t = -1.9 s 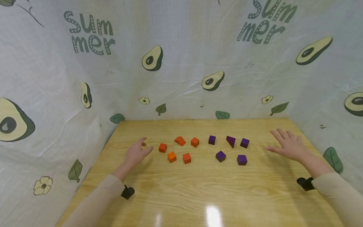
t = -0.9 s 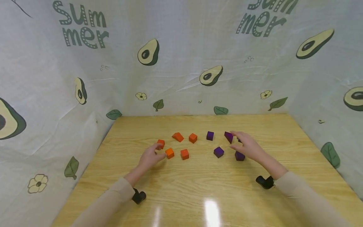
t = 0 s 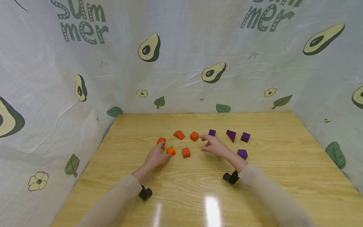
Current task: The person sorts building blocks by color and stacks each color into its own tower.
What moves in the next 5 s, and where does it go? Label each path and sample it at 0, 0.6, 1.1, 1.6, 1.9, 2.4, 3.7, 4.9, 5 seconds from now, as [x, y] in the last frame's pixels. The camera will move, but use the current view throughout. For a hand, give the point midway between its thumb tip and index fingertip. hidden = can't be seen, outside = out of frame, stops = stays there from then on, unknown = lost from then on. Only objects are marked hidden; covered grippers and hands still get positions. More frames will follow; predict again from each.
left hand: [169, 150] [170, 150] [180, 149] [184, 153] [185, 154] [187, 152] [190, 152] [174, 149] [173, 149]
right hand: [201, 144] [193, 147] [189, 149] [187, 151] [187, 152] [189, 151] [193, 153] stops

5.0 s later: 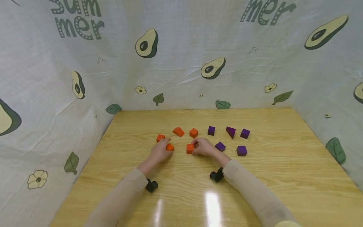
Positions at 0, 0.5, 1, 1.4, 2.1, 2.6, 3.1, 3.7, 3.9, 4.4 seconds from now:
bright orange cube: [170, 148] [171, 148] [177, 148] [181, 148] stops
left hand: [172, 147] [173, 149] [178, 149] [183, 149] stops

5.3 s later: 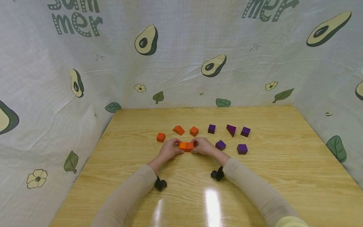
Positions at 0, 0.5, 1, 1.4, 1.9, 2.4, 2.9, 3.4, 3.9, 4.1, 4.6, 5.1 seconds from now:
orange cube: [161, 137] [161, 137] [161, 137] [161, 137] [161, 137] [161, 137] [163, 137] [171, 138] [178, 140] [179, 141] [182, 143] [182, 143]
left hand: [184, 148] [184, 148] [183, 144] [170, 131] [159, 135] [161, 137] [162, 137] [171, 139] [179, 142] [180, 143] stops

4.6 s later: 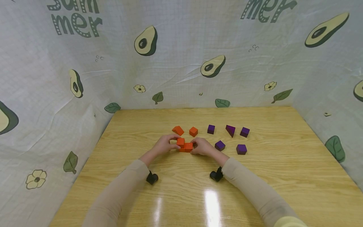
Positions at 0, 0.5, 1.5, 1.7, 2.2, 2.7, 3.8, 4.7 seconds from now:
right hand: [191, 150] [191, 151] [191, 150] [191, 151] [191, 151] [191, 150] [195, 131] [193, 134]

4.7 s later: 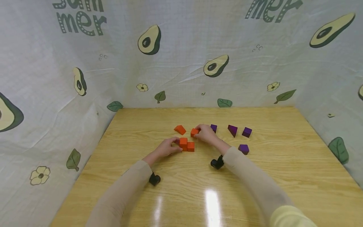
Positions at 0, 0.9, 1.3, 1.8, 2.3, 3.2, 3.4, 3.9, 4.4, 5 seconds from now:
orange cube: [195, 132] [192, 141] stops
left hand: [183, 146] [184, 146] [183, 146] [183, 145] [183, 146] [183, 146] [183, 146] [178, 144] [174, 129] [181, 128]
right hand: [195, 133] [193, 142] [192, 143] [192, 143] [192, 142] [194, 148] stops

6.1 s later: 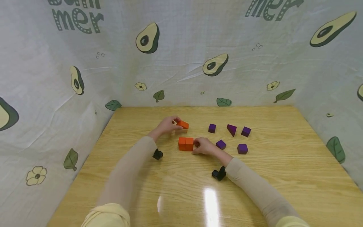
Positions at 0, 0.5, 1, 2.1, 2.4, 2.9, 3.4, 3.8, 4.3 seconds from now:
orange triangular block: [183, 125] [182, 126] [184, 131] [187, 138] stops
left hand: [182, 126] [181, 128] [184, 133] [186, 140] [186, 140] [186, 140] [186, 141] [186, 139] [179, 140]

